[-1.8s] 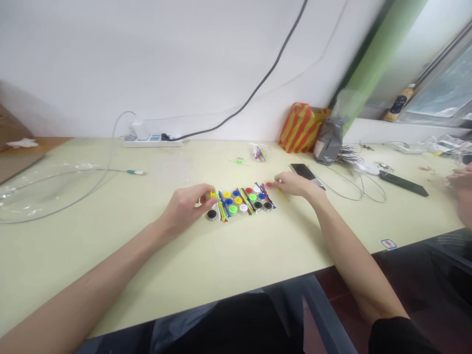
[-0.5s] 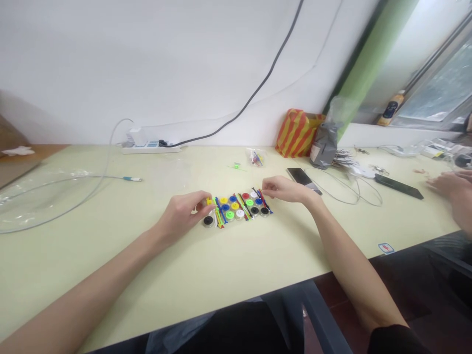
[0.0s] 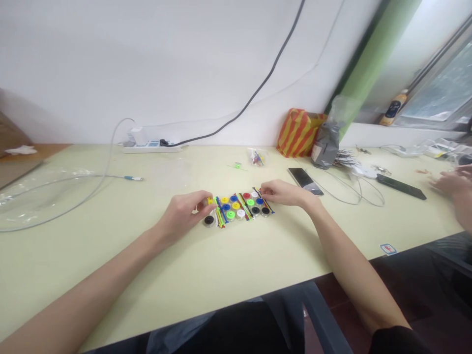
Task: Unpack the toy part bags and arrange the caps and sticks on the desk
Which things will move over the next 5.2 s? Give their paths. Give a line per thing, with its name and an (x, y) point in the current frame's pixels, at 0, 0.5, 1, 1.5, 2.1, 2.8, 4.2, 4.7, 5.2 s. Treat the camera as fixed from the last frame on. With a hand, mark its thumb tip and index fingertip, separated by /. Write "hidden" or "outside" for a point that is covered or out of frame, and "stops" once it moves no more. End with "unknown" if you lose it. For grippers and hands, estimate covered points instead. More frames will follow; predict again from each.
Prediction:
yellow round cap: (211, 201) (215, 202) (220, 209) (264, 180) (272, 195) stops
green round cap: (237, 165) (237, 165) (237, 165) (237, 165) (237, 165) (237, 165) (237, 165) (221, 168) (207, 203)
green plastic stick: (235, 166) (235, 166) (235, 166) (235, 166) (235, 166) (235, 166) (235, 166) (219, 169) (212, 198)
left hand: (213, 204)/(211, 203) (219, 207)/(217, 203) (224, 216)/(227, 199) (212, 203)/(222, 183) (206, 199)/(218, 184) (207, 199)/(218, 185) (208, 201)/(219, 187) (203, 198)/(215, 186) (219, 206)/(217, 202)
right hand: (264, 197)/(269, 200) (251, 192)/(253, 195) (220, 213)/(220, 214) (264, 184)/(267, 185) (274, 200)/(280, 200) (277, 189)/(270, 191) (262, 174)/(255, 171) (225, 172)/(221, 170) (216, 201)/(221, 202)

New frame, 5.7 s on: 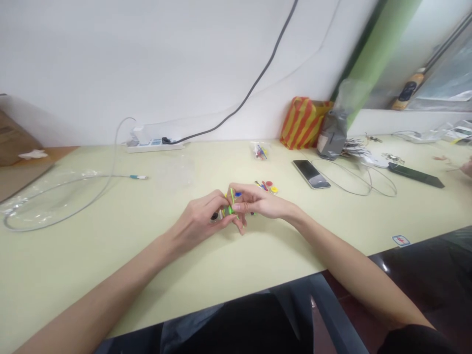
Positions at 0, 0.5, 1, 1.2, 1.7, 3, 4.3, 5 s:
green round cap: (229, 210) (222, 213) (225, 213) (225, 213) (226, 212) hidden (282, 196) (282, 196)
green plastic stick: (233, 199) (241, 189) (265, 180) (271, 196) stops
left hand: (232, 213)/(230, 212) (228, 215)/(226, 212) (228, 214)/(226, 214) (228, 213)/(225, 214) (229, 214)/(225, 214) (215, 200)/(222, 182) (218, 203)/(228, 187) (218, 203)/(228, 187)
right hand: (230, 209)/(237, 207) (245, 193)/(246, 193) (266, 171)/(270, 177) (265, 181)/(267, 186) (266, 183)/(270, 189) (285, 193)/(287, 196) (270, 179)/(264, 184) (278, 182)/(275, 186)

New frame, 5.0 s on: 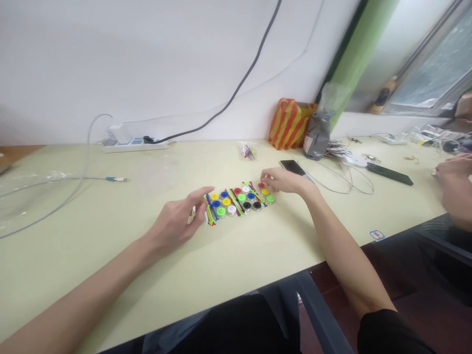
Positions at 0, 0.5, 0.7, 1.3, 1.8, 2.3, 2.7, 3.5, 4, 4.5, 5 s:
small clear plastic bag: (247, 150) (247, 150) (247, 150) (247, 150) (247, 150) (247, 150) (241, 151) (243, 165) (245, 165) (248, 163) (247, 161)
green cap and stick piece: hidden hidden hidden hidden hidden hidden hidden hidden (234, 167) (234, 166) (199, 172)
left hand: (203, 207)/(212, 190) (202, 207)/(213, 191) (203, 207)/(214, 193) (203, 208)/(214, 195) (160, 177)/(169, 170) (173, 187)/(174, 178) stops
right hand: (265, 183)/(263, 187) (265, 186)/(260, 189) (265, 186)/(259, 188) (266, 186)/(256, 183) (265, 183)/(256, 178) (261, 174)/(255, 161) (251, 164)/(247, 149) (255, 167)/(265, 164) (259, 166)/(260, 165) (265, 160)/(272, 154) (260, 153)/(265, 140)

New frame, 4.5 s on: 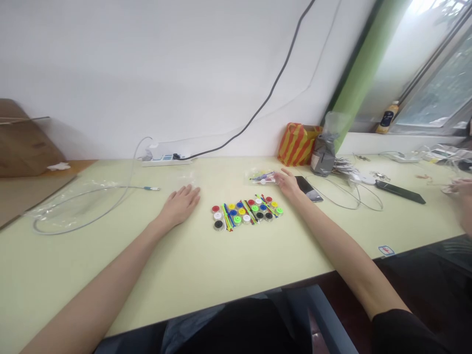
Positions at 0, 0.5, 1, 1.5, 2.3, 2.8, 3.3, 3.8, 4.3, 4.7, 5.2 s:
small clear plastic bag: (260, 177) (260, 175) (264, 168) (288, 158) (223, 163) (203, 177) (185, 167) (183, 184) stops
white round cap: hidden (254, 185) (254, 185) (254, 185) hidden hidden hidden hidden hidden (243, 180) (214, 206)
white plastic stick: hidden hidden hidden (253, 189) hidden hidden hidden hidden hidden (248, 179) (225, 199)
green cap and stick piece: (254, 179) (235, 182) stops
blue cap and stick piece: (260, 178) (256, 179) (246, 182) stops
right hand: (276, 174)/(282, 170) (272, 168)/(276, 157) (281, 157)/(286, 145) (310, 156)/(317, 152) (238, 188)/(248, 172) (233, 193)/(234, 183) (251, 183)/(244, 175) (254, 187)/(253, 187) (254, 187)/(254, 190) (248, 179)/(249, 181) (223, 201)/(227, 204)

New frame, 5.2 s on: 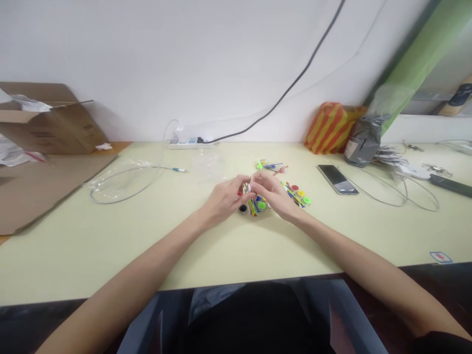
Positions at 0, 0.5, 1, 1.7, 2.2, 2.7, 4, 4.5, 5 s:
white round cap: (246, 186) (243, 187) (255, 196) (230, 193) (224, 202) (224, 200) (222, 193) (224, 192) hidden
white plastic stick: (251, 182) (255, 184) (269, 190) (233, 199) (226, 207) (227, 204) (235, 205) stops
red round cap: hidden hidden hidden hidden hidden hidden hidden (281, 169) (263, 155)
red arrow-tipped stick: (278, 170) (278, 170) hidden hidden hidden hidden hidden (278, 170) (265, 148)
left hand: (251, 192)/(247, 189) (242, 188)/(241, 192) (264, 201)/(261, 200) (237, 196)/(231, 198) (231, 206)/(229, 207) (230, 205)/(230, 205) (226, 194)/(225, 193) (227, 196)/(229, 185) (242, 176)/(245, 171)
right hand: (250, 183)/(253, 187) (252, 187)/(254, 194) (275, 164)/(267, 169) (273, 167)/(269, 162) (267, 174)/(267, 169) (264, 177)/(264, 172) (278, 167)/(278, 158) (285, 171)/(281, 169) (265, 157)/(266, 160)

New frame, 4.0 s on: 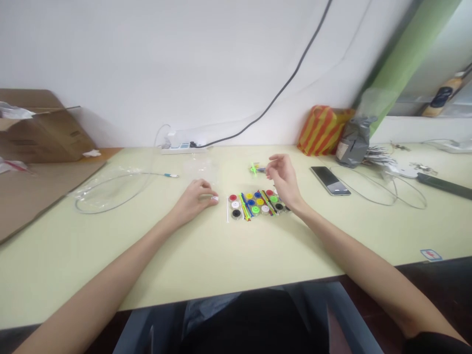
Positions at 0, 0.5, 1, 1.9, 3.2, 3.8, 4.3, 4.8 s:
red round cap: hidden (275, 172) (256, 159) (233, 187) (235, 193) (210, 195) (216, 206) (218, 209)
red arrow-tipped stick: hidden (272, 174) (255, 154) (231, 182) (251, 194) (260, 176) (251, 184) (248, 185)
left hand: (220, 200)/(219, 199) (221, 202)/(224, 190) (235, 181)/(238, 176) (237, 193)/(233, 193) (239, 196)/(240, 200) (216, 196)/(212, 194) (218, 210)/(219, 206) (221, 212)/(212, 214)
right hand: (271, 172)/(271, 162) (279, 174)/(275, 173) (258, 162)/(259, 164) (238, 190)/(231, 186) (246, 187)/(249, 193) (254, 167)/(257, 175) (246, 177)/(250, 183) (245, 179)/(247, 185)

